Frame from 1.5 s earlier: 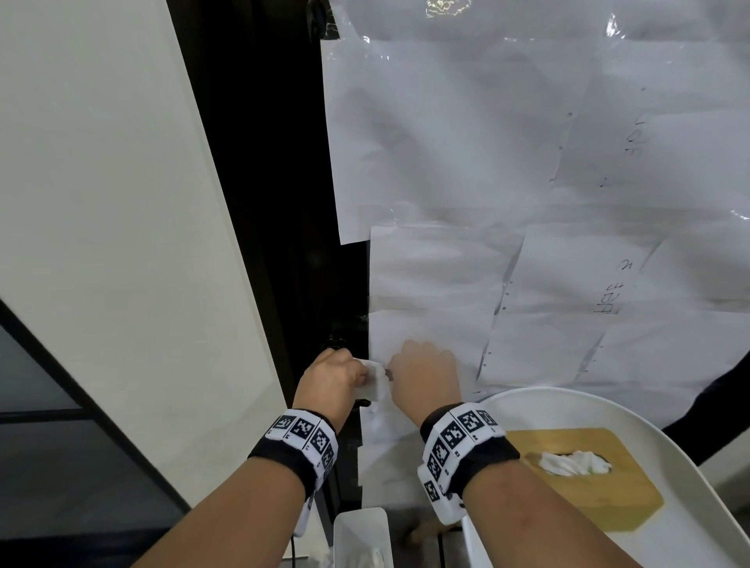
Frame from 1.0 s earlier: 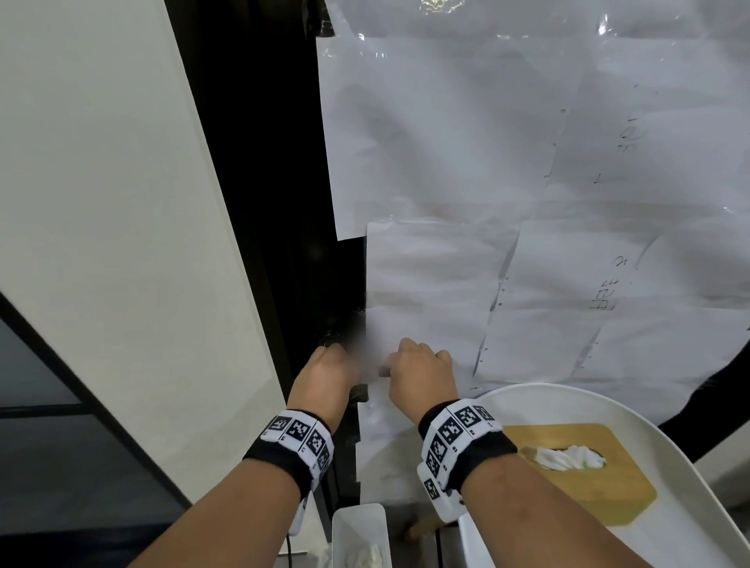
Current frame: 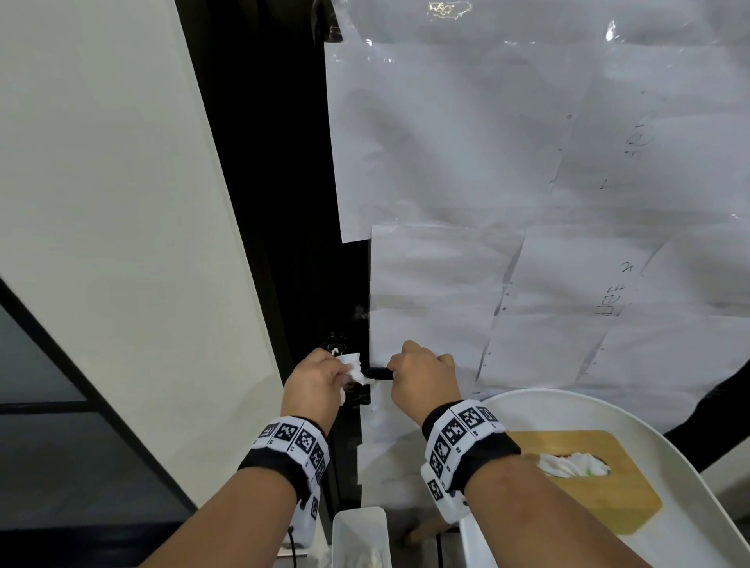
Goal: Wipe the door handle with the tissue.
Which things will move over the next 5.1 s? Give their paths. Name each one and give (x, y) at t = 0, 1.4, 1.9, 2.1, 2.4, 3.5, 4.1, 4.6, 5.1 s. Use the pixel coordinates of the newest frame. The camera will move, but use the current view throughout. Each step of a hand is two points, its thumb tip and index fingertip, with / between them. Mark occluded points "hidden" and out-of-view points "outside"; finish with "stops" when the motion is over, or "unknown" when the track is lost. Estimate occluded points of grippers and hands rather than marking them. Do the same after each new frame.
crumpled white tissue: (353, 368) (337, 373) (338, 371) (326, 376) (340, 372) (346, 370) (329, 366) (327, 351) (338, 353)
left hand: (343, 374)/(349, 371) (343, 386)/(342, 369) (344, 379)/(339, 368) (326, 378)/(321, 367) (330, 366)/(337, 356) (340, 356)/(333, 361) (317, 349)/(321, 350) (322, 346)/(320, 338) (332, 350)/(341, 347)

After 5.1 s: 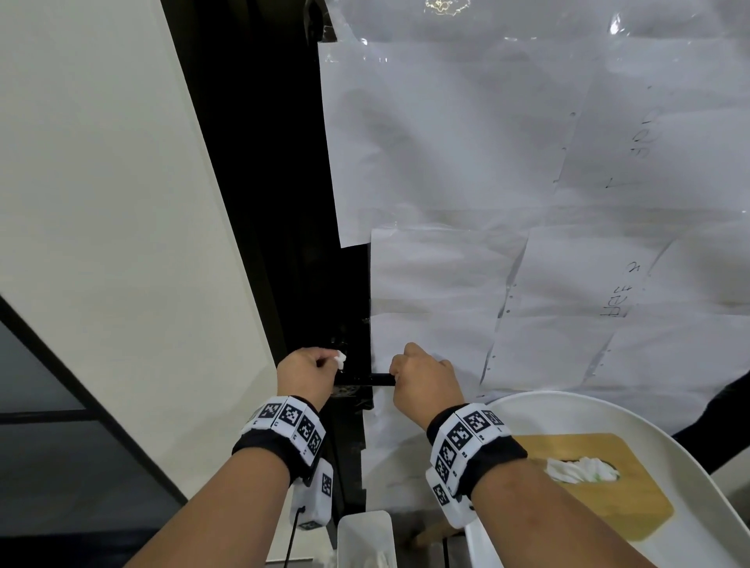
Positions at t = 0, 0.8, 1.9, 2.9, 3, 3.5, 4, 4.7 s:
crumpled white tissue: (339, 360) (333, 367) (324, 376) (326, 373) (328, 357) (346, 365) (337, 372) (325, 382)
left hand: (333, 356)/(341, 353) (321, 358)/(321, 352) (313, 374)/(325, 372) (314, 368)/(321, 364) (317, 354)/(323, 347) (329, 368)/(348, 354) (329, 372)/(346, 365) (312, 390)/(325, 375)

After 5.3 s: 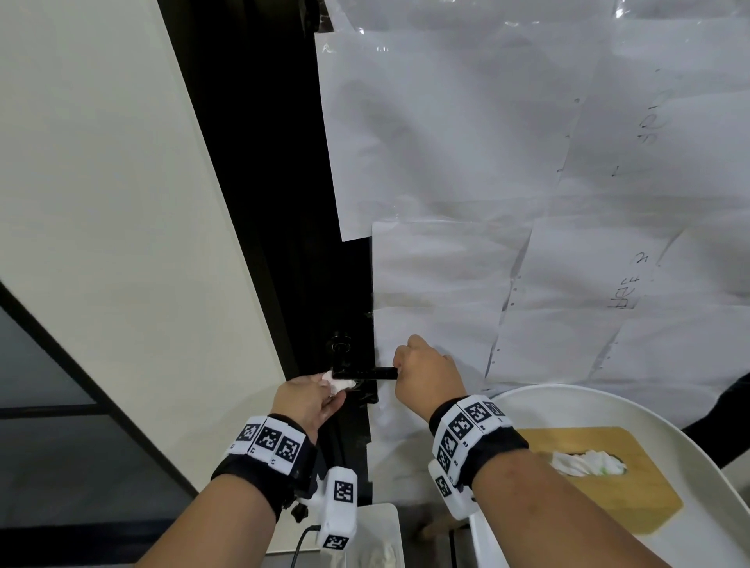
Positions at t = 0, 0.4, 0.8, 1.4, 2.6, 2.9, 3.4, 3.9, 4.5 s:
crumpled white tissue: (337, 383) (334, 365) (356, 388) (345, 364) (357, 373) (357, 373) (362, 373) (364, 371) (371, 371)
left hand: (326, 385)/(333, 375) (318, 359)/(330, 349) (345, 377)/(359, 371) (337, 361)/(347, 357) (351, 383)/(354, 371) (350, 390)/(352, 380) (338, 389)/(356, 368) (349, 382)/(358, 375) (351, 393)/(364, 382)

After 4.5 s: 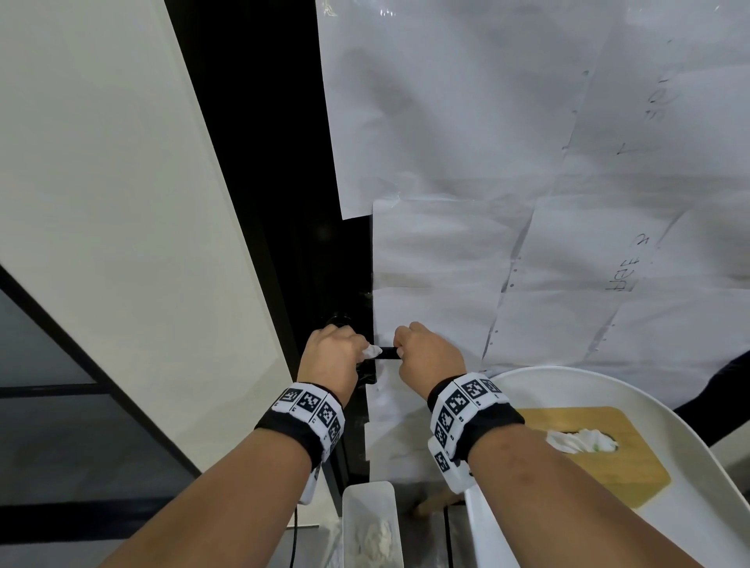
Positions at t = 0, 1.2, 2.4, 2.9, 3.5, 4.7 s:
crumpled white tissue: (370, 351) (335, 331) (365, 347) (357, 349) (379, 351) (375, 335)
left hand: (350, 373)/(363, 361) (332, 341)/(335, 334) (356, 348)/(358, 337) (341, 346)/(347, 322) (336, 341)/(343, 329) (336, 344)/(343, 332)
right hand: (410, 350)/(403, 349) (411, 351)/(401, 350) (412, 349)/(401, 349) (363, 350)/(360, 342) (411, 366)/(391, 358) (390, 341)/(386, 350)

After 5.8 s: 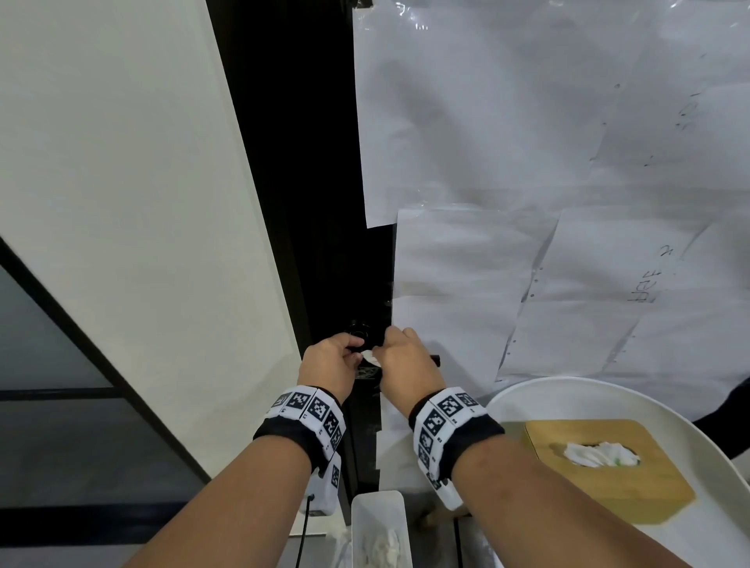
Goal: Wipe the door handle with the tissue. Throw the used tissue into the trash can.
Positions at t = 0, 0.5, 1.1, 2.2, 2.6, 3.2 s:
crumpled white tissue: (370, 357) (393, 357) (395, 355) (395, 440) (396, 479) (389, 527)
left hand: (357, 353)/(363, 341) (378, 348)/(382, 339) (386, 358)/(386, 356) (385, 433)/(389, 431) (380, 473)/(389, 474) (375, 521)/(382, 521)
right hand: (396, 363)/(381, 363) (414, 367)/(400, 351) (427, 390)/(412, 381) (413, 441)/(407, 437) (411, 478)/(401, 471) (405, 535)/(392, 522)

